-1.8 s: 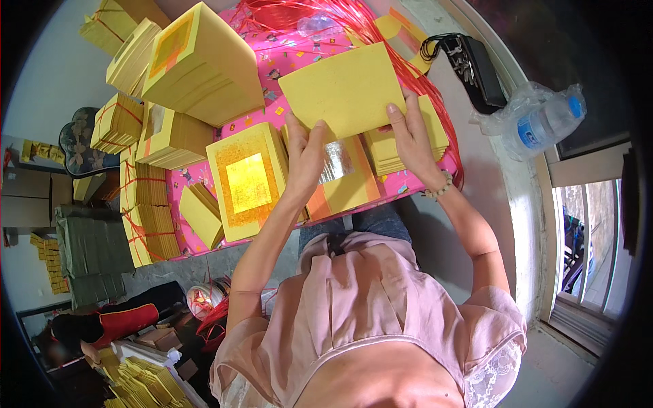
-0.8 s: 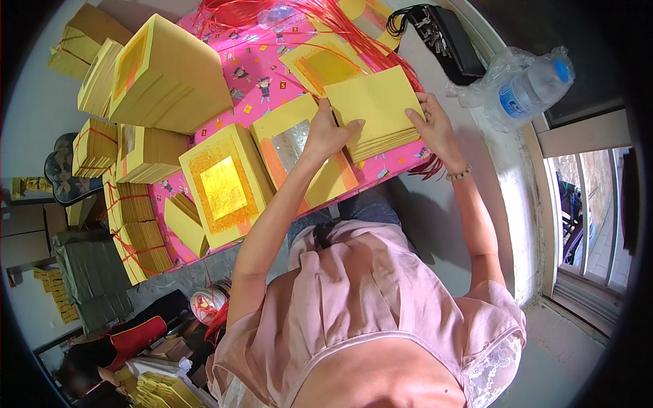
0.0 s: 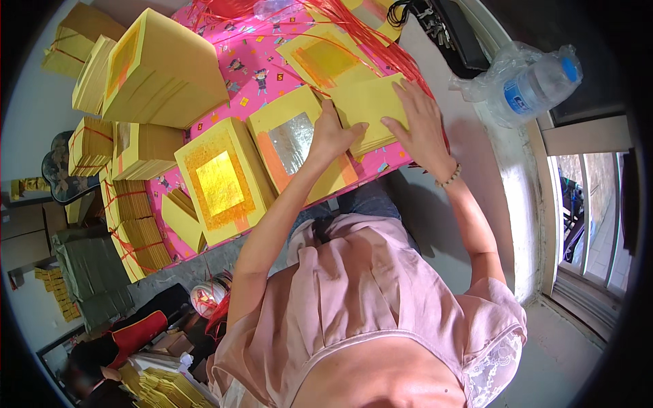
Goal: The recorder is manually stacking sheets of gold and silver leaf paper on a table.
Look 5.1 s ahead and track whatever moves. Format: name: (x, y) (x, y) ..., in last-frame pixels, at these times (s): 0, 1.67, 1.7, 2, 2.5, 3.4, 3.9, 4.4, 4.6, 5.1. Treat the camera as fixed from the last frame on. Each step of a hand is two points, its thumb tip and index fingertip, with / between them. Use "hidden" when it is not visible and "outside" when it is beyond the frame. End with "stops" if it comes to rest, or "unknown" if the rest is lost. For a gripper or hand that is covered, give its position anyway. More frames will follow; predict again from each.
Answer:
folded yellow paper sheets: (371, 108) (317, 130) stops
yellow gold-leaf paper sheets: (216, 182) (228, 181) stops
left hand: (365, 125)/(339, 105) (246, 235)/(222, 212) (247, 235)/(219, 210) (250, 233)/(202, 211) (250, 232)/(203, 209) (247, 232)/(236, 216) (246, 230)/(235, 217) stops
right hand: (386, 119)/(397, 84) (282, 224)/(269, 205) (281, 224)/(269, 205) (281, 221)/(269, 203) (280, 220)/(269, 202) (271, 206)/(277, 202) (271, 205)/(279, 200) (278, 212)/(277, 204) stops

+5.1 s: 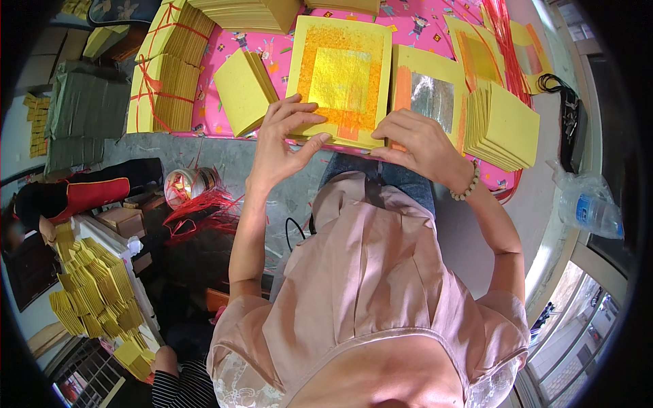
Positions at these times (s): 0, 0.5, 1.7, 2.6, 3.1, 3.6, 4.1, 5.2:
yellow gold-leaf paper sheets: (340, 79) (340, 79) (339, 79) (340, 78) (340, 78) (341, 77) (340, 77) (345, 46)
left hand: (324, 138)/(319, 121) (324, 139)/(320, 120) (325, 130)/(320, 121) (322, 126)/(319, 118) (323, 128)/(319, 118) (330, 131)/(319, 108) (333, 130)/(320, 110) (357, 96)/(350, 47)
right hand: (380, 151)/(385, 138) (381, 142)/(386, 136) (380, 135)/(385, 133) (381, 150)/(376, 120) (376, 136)/(386, 128) (377, 118)/(388, 105) (383, 119)/(380, 104) (380, 52)/(380, 52)

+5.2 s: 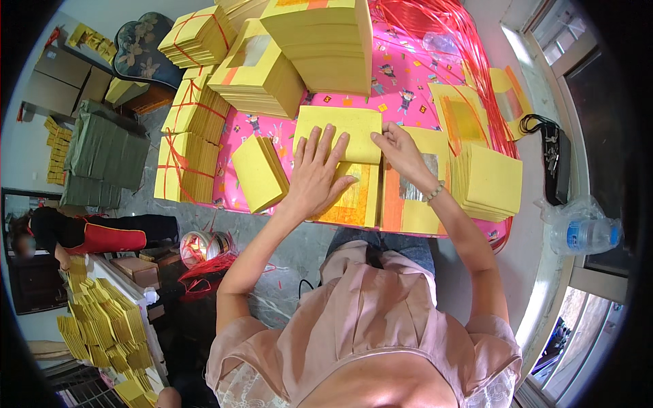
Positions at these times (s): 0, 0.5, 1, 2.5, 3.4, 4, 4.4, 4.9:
yellow gold-leaf paper sheets: (341, 133) (340, 136) (340, 136) (338, 135) (337, 131) (309, 119) (247, 169) (260, 168)
right hand: (371, 135)/(372, 134) (343, 117)/(344, 106) (343, 118)/(344, 108) (350, 202)/(346, 159) (363, 164)/(363, 141) (372, 181)/(371, 173) unknown

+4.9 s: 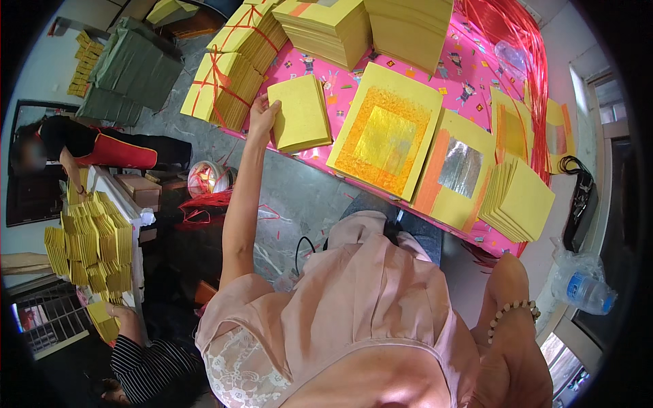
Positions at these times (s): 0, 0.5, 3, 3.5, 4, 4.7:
yellow gold-leaf paper sheets: (387, 136) (387, 136) (394, 140) (392, 131) (405, 106) (403, 98)
left hand: (280, 100)/(273, 93) (282, 100)/(272, 91) outside unknown
right hand: outside outside (406, 188)/(414, 189) (411, 179)/(417, 181) (433, 105)/(436, 111) (414, 78)/(418, 75)

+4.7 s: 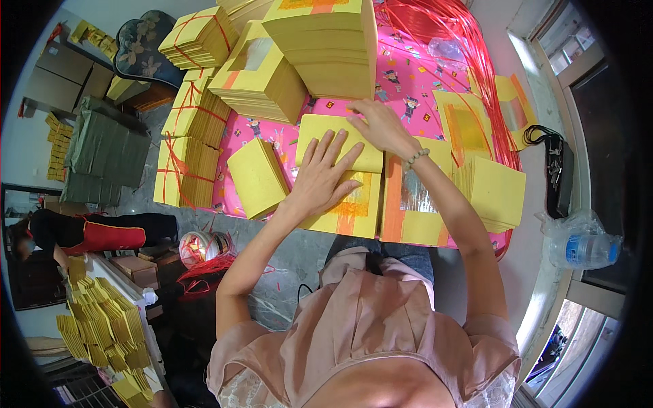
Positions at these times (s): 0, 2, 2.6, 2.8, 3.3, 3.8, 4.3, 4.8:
yellow gold-leaf paper sheets: (342, 143) (344, 143) (342, 144) (342, 144) (337, 141) (259, 163) (253, 178) (259, 178)
left hand: (357, 183)/(360, 144) (348, 207)/(348, 161) (333, 204)/(331, 161) (324, 187)/(323, 155) (323, 156)/(305, 150) (239, 166)/(230, 158) (238, 175)/(231, 167) (244, 174)/(235, 165)

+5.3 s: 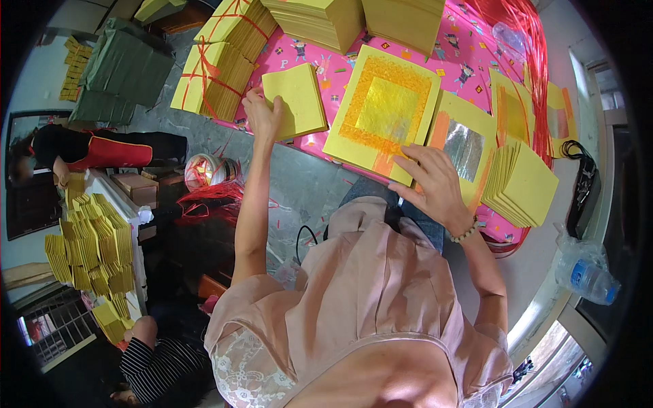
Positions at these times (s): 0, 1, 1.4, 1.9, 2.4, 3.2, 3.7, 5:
yellow gold-leaf paper sheets: (386, 111) (391, 115) (393, 116) (393, 116) (393, 115) (406, 95) (400, 76) (402, 73)
left hand: (278, 100)/(259, 92) (327, 127)/(321, 108) (356, 166)/(355, 147) (360, 164)/(354, 145) (360, 164)/(353, 145) (372, 131)/(373, 105) (398, 141)/(405, 94) unknown
right hand: (399, 181)/(402, 158) (398, 171)/(400, 171) stops

